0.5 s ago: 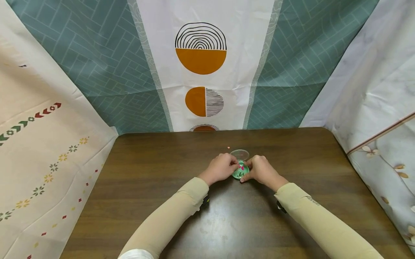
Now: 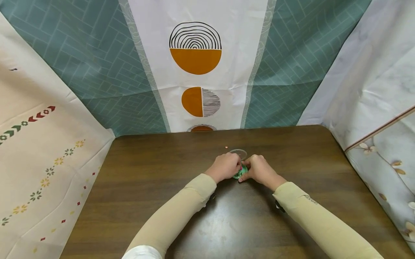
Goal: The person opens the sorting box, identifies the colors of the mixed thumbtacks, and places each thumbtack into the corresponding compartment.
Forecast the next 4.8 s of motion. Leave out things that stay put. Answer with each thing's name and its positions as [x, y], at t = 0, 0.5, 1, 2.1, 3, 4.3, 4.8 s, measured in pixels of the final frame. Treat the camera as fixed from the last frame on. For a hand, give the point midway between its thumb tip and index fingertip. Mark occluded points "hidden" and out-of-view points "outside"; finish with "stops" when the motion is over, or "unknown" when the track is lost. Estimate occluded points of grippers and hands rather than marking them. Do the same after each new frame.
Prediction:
left hand: [238, 169] [240, 170] [237, 162] [224, 150] [206, 154] [220, 154] [235, 167]

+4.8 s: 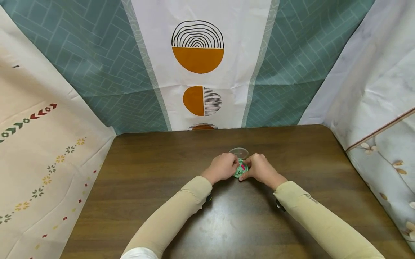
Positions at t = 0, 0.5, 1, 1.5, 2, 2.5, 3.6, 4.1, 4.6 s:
left hand: [236, 166] [237, 167] [240, 164] [241, 164] [228, 159] [214, 152] [210, 159] [209, 159] [215, 164]

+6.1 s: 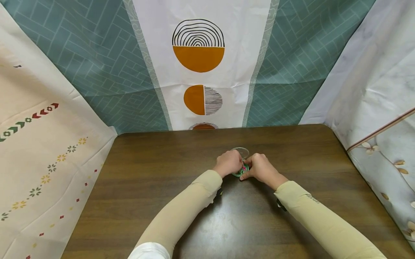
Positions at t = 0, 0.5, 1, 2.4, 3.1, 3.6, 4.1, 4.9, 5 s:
left hand: [239, 167] [238, 165] [223, 147] [220, 156] [219, 158] [227, 158] [230, 166] stops

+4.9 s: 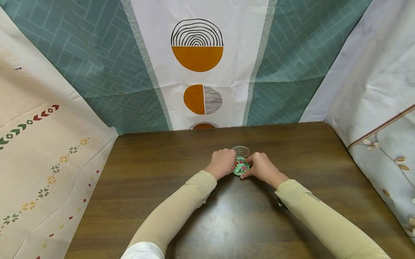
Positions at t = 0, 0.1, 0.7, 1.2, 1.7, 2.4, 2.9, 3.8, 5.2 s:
red thumbtack: hidden hidden hidden [217, 159] [217, 159] [216, 159] [223, 159] [239, 160] hidden
left hand: [230, 166] [230, 165] [228, 164] [209, 146] [212, 157] [214, 161] [208, 162] [236, 160] [221, 139]

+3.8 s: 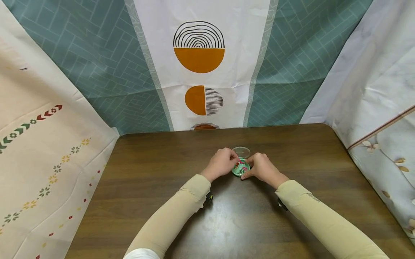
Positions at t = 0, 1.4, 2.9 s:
clear round hinged lid of the sorting box: [241, 152] [241, 152] [236, 161]
left hand: [237, 161] [222, 140] [232, 159]

